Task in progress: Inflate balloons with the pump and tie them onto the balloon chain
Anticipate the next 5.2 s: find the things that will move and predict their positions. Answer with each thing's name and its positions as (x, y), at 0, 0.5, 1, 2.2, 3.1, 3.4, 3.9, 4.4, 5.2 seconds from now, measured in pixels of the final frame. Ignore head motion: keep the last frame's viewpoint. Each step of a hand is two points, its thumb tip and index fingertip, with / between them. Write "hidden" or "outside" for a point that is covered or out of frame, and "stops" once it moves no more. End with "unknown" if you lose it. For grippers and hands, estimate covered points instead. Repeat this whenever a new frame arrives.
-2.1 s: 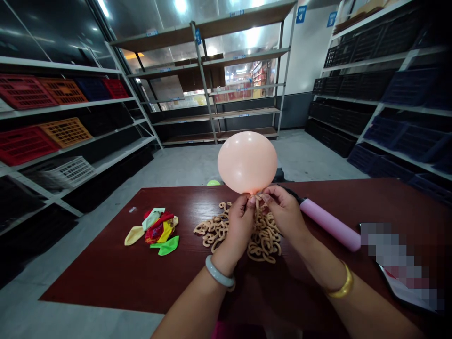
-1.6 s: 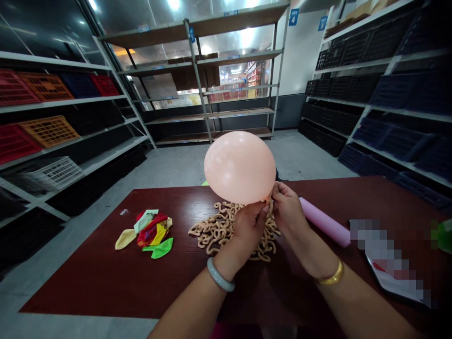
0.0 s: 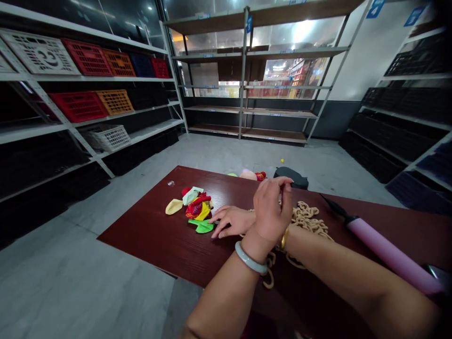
green balloon: (203, 226) (251, 211) (300, 196) (250, 185) (262, 191) (268, 194) (256, 196) (243, 190) (244, 184)
pink hand pump: (381, 247) (381, 247) (381, 247) (318, 220) (323, 223) (327, 224) (322, 227) (313, 225) (314, 226)
left hand: (289, 187)/(293, 182) (273, 181)/(270, 172) (319, 207)/(315, 212) (261, 178)/(264, 181) (290, 188)/(287, 188) (297, 193)/(298, 196) (284, 185)/(288, 194) (268, 176)/(274, 185) (274, 182)/(280, 203)
right hand: (244, 193)/(244, 186) (260, 182)/(258, 185) (321, 183)/(312, 186) (307, 223)/(304, 200) (311, 226)/(308, 202) (314, 225)/(310, 201) (304, 230)/(301, 204) (300, 231)/(297, 204) (303, 232)/(298, 207)

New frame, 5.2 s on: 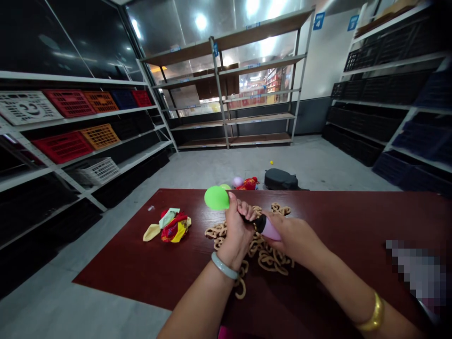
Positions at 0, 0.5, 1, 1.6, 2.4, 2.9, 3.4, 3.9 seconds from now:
green balloon: (217, 198) (174, 195) (208, 197) (173, 196) (206, 199) (184, 201) (211, 200) (178, 197)
pink hand pump: (271, 229) (276, 228) (273, 229) (278, 227) (277, 228) (290, 222) (282, 227) (289, 225)
left hand: (232, 193)/(241, 212) (194, 185)/(201, 203) (229, 191)/(236, 210) (201, 186)/(203, 202) (231, 191)/(236, 210) (211, 189)/(218, 206) (235, 194)/(244, 212) (207, 187)/(215, 205)
right hand: (269, 236)/(263, 212) (275, 236)/(268, 214) (271, 235)/(266, 214) (278, 232)/(271, 212) (268, 230)/(269, 217) (279, 225)/(280, 209) (268, 230)/(273, 217) (277, 228)/(279, 208)

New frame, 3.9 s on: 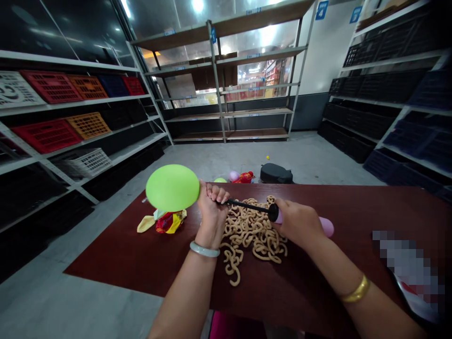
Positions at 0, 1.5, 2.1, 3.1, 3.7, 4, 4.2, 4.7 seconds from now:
green balloon: (172, 188) (202, 192) (181, 193) (176, 191) (178, 187) (161, 188) (188, 189) (180, 188)
left hand: (203, 179)/(210, 196) (231, 186)/(239, 204) (215, 183)/(222, 199) (213, 181)/(219, 198) (217, 180)/(224, 198) (204, 177)/(211, 196) (225, 184)/(233, 203) (217, 181)/(225, 198)
right hand: (272, 219)/(274, 200) (263, 223)/(268, 211) (274, 219)/(275, 201) (272, 220)/(274, 200) (267, 221)/(272, 204) (273, 219)/(276, 199) (267, 221)/(271, 205) (270, 219)/(274, 202)

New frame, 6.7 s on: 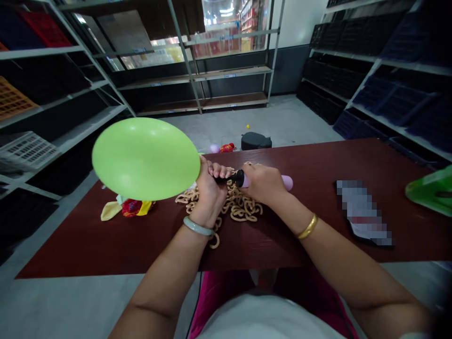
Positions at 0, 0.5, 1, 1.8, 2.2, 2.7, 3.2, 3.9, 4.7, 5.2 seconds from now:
green balloon: (146, 159) (108, 174) (155, 166) (133, 167) (160, 160) (85, 178) (138, 165) (130, 168) (135, 171) (173, 134)
pink hand pump: (253, 179) (266, 171) (254, 185) (259, 179) (254, 184) (257, 179) (248, 186) (261, 179) (273, 172) (306, 181)
left hand: (197, 154)/(210, 173) (169, 152)/(179, 169) (204, 158)/(217, 174) (185, 154)/(197, 171) (205, 157)/(217, 175) (161, 151)/(174, 170) (198, 156)/(212, 174) (186, 153)/(199, 171) (185, 156)/(196, 164) (218, 156)/(219, 173)
right hand: (241, 184)/(246, 173) (254, 176)/(260, 165) (239, 185)/(245, 175) (248, 181)/(251, 167) (240, 187)/(245, 175) (246, 182)/(250, 166) (235, 188)/(242, 179) (247, 182)/(251, 167) (254, 174)/(255, 160) (261, 167)/(262, 158)

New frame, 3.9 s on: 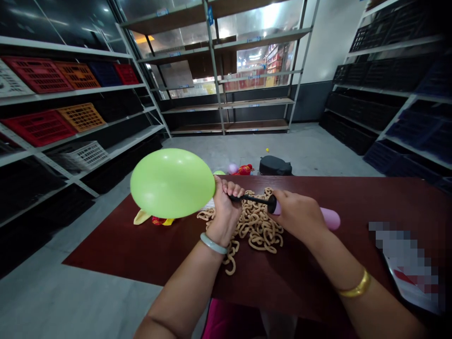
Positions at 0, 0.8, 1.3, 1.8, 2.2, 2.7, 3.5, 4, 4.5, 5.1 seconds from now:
green balloon: (173, 183) (174, 185) (210, 158) (297, 157) (298, 154) (251, 128) (185, 150) (217, 145) (244, 162) (231, 161)
pink hand pump: (285, 208) (297, 202) (334, 216) stops
tan chain piece: hidden hidden hidden hidden hidden hidden (228, 200) (241, 184) (244, 189) (212, 165)
left hand: (217, 175)/(226, 191) (215, 176)/(224, 184) (245, 180)/(243, 196) (276, 210)/(273, 217) (272, 200)/(274, 216) (253, 189)/(249, 197) (207, 170)/(210, 176) (233, 177)/(235, 185) (244, 181)/(246, 187) (244, 182)/(242, 188)
right hand: (269, 208)/(274, 194) (276, 201)/(278, 186) (284, 195)/(285, 186) (273, 197)/(266, 181) (274, 195)/(264, 198) (244, 172)/(244, 167) (228, 199)/(228, 199) (239, 181)/(237, 181) (246, 185)/(245, 186) (225, 159)/(220, 153)

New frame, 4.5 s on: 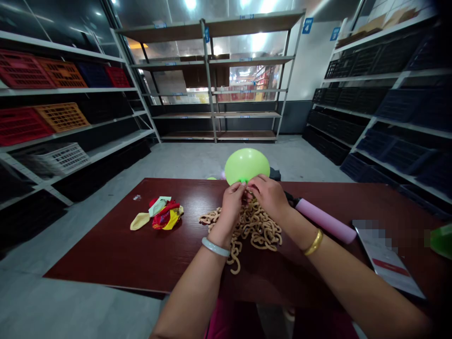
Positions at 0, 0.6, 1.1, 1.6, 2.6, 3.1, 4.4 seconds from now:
green balloon: (247, 167) (235, 165) (256, 153) (275, 150) (251, 162) (282, 148) (254, 155)
tan chain piece: (247, 191) (220, 168) (257, 187) (259, 189) (262, 195) (267, 198) (265, 198)
left hand: (248, 183)/(248, 189) (248, 184)/(245, 191) (263, 187)/(260, 192) (250, 182)/(245, 188) (262, 193)/(264, 198) stops
right hand: (250, 188)/(248, 188) (235, 163)/(229, 157) (252, 188)/(244, 193) (257, 187)/(256, 191) (265, 192)/(266, 189) (268, 192)/(266, 194) (270, 191)/(269, 192)

